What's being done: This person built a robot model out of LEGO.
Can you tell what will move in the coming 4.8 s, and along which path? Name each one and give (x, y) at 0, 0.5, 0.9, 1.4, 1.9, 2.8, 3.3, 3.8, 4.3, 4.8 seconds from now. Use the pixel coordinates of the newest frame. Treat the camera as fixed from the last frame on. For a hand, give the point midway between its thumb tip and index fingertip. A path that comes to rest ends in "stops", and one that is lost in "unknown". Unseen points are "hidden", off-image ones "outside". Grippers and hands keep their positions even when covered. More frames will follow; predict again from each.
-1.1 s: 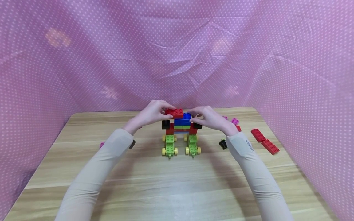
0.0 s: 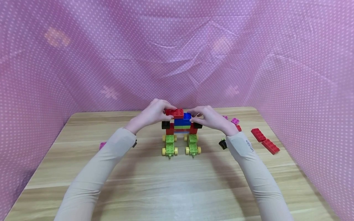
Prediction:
right hand: (186, 117) (186, 116) (187, 117) (186, 117) (186, 117) (186, 117) (187, 117) (186, 117) (198, 116) (232, 117)

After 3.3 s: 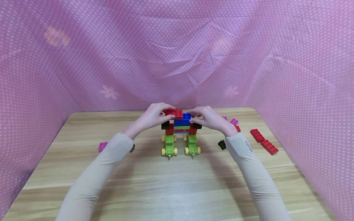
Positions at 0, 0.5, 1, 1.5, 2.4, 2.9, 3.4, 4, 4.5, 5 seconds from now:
red 2x4 LEGO brick: (269, 147) (269, 147) (269, 147) (269, 147) (269, 147) (270, 144) (269, 131) (245, 115) (225, 112) (212, 113)
left hand: (173, 113) (166, 114) stops
right hand: (186, 117) (186, 118) (197, 117) (231, 117) (264, 145) (267, 144) (266, 132) (242, 117) (223, 113) (209, 113)

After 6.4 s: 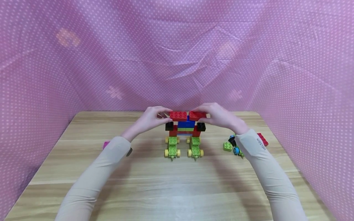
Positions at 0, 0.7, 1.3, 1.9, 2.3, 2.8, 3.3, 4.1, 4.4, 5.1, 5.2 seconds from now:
right hand: (192, 117) (191, 117) (190, 117) (190, 117) (190, 118) (189, 116) (189, 117) (205, 111) (215, 111) (244, 119) (246, 121)

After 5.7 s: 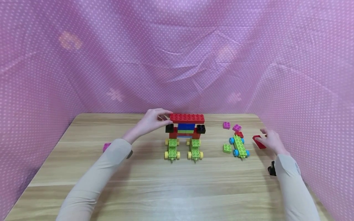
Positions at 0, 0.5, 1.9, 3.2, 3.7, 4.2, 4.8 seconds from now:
red 2x4 LEGO brick: (259, 142) (260, 142) (243, 116) (205, 111) (194, 114) (190, 114) (188, 114)
right hand: (255, 134) (257, 140) (240, 116) (200, 111) (189, 115) (185, 115) (183, 115)

